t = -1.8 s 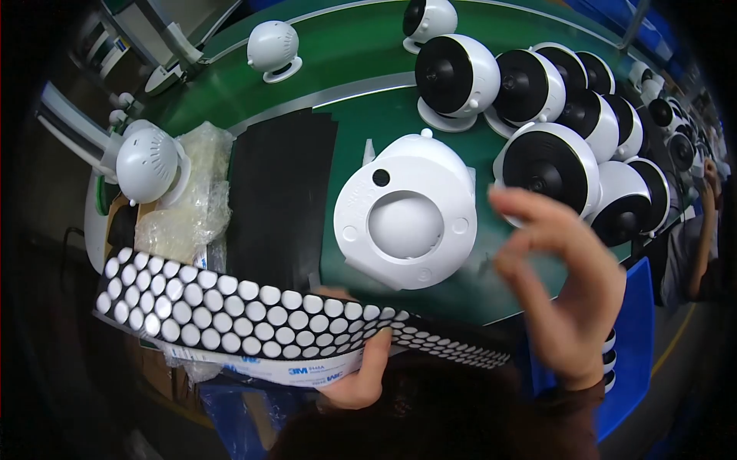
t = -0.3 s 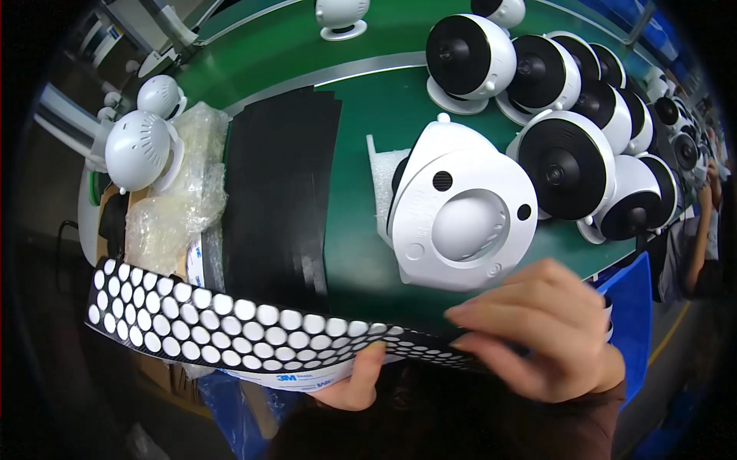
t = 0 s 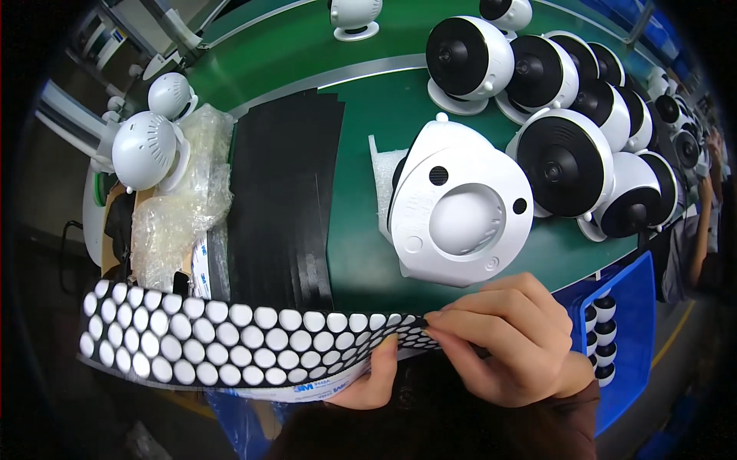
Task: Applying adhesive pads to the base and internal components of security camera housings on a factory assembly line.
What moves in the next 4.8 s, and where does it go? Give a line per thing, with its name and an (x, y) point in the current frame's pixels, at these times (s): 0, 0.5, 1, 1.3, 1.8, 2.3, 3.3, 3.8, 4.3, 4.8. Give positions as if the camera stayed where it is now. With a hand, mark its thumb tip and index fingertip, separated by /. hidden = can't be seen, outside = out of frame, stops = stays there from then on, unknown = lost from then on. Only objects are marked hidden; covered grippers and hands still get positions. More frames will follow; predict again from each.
black sheet of round adhesive pads: (282, 345) (293, 343) (294, 318) (328, 269) (305, 280) (298, 283) (297, 296) (299, 359) (298, 341) (318, 308)
small black round pad: hidden hidden (411, 364) (433, 251) (426, 256) (429, 258) (429, 271) (413, 262) (413, 262) (409, 273)
small black round pad: hidden hidden hidden hidden hidden hidden hidden hidden (464, 361) (500, 266)
left hand: (377, 339)/(380, 322) (387, 329)/(390, 307) (389, 331)/(380, 303) (425, 352)/(421, 285) (427, 362)/(393, 253) (431, 366)/(431, 306) (423, 349)/(402, 264) (409, 347)/(414, 321) (390, 351)/(347, 307) (428, 344)/(445, 328)
right hand: (447, 331)/(448, 314) (447, 321)/(459, 308) (451, 330)/(453, 323) (464, 255)/(466, 246) (459, 253)/(459, 249) (463, 254)/(462, 250) (481, 261)/(481, 245) (475, 344)/(488, 334) (488, 350)/(498, 341) (514, 264)/(520, 257)

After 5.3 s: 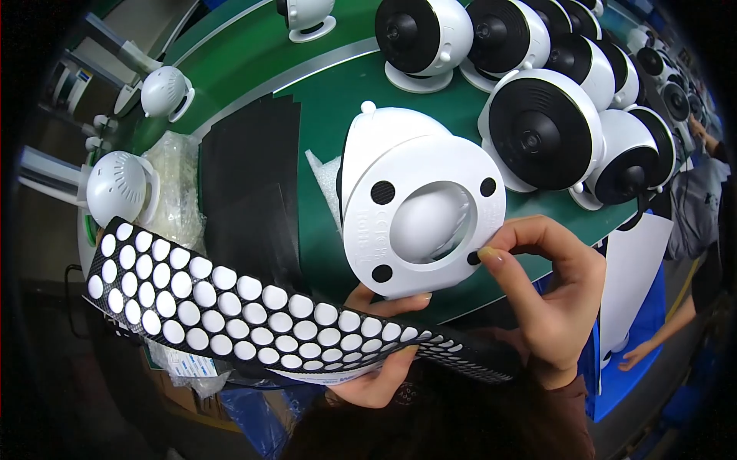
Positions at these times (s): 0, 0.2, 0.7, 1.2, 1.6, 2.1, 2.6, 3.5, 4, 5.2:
black sheet of round adhesive pads: (276, 324) (279, 325) (271, 295) (224, 317) (225, 323) (221, 333) (237, 297) (259, 308) (249, 306) (238, 313)
white round camera housing: (421, 205) (420, 204) (384, 213) (261, 36) (314, 9) outside stops
white round camera housing: (166, 93) (166, 93) (166, 93) (166, 93) (166, 93) (114, 66) hidden (570, 273) hidden hidden
white round camera housing: hidden hidden hidden (138, 134) (138, 134) (138, 134) (138, 134) (138, 134) (138, 134) (264, 132)
left hand: (408, 351)/(423, 327) (401, 343)/(415, 319) (372, 343)/(334, 276) (283, 339)/(275, 299) (289, 339)/(286, 315) (280, 322)/(272, 300) (246, 306)/(240, 273) (273, 309)/(257, 280) (280, 322)/(241, 297) (285, 335)/(257, 295)
right hand: (490, 257)/(496, 248) (489, 256)/(500, 229) (381, 231)/(311, 152) (257, 15)/(256, 13) (321, 40)/(322, 43) (199, 66)/(227, 14) unknown

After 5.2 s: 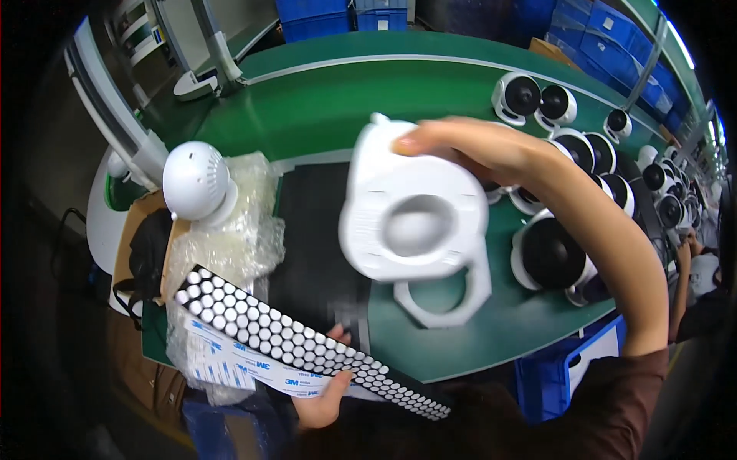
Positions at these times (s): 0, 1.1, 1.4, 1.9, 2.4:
black sheet of round adhesive pads: (299, 345) (342, 387) (345, 408) (355, 437) (336, 361)
white round camera housing: (412, 205) (464, 290) stops
left hand: (347, 376)/(324, 334) (412, 396)/(373, 360) (434, 386)/(433, 366) (422, 383)/(434, 372) (419, 370)/(404, 338)
right hand: (400, 144)/(394, 166) (472, 379)/(475, 365) (468, 373)/(473, 365) (468, 374)/(473, 369) (501, 358)/(511, 348)

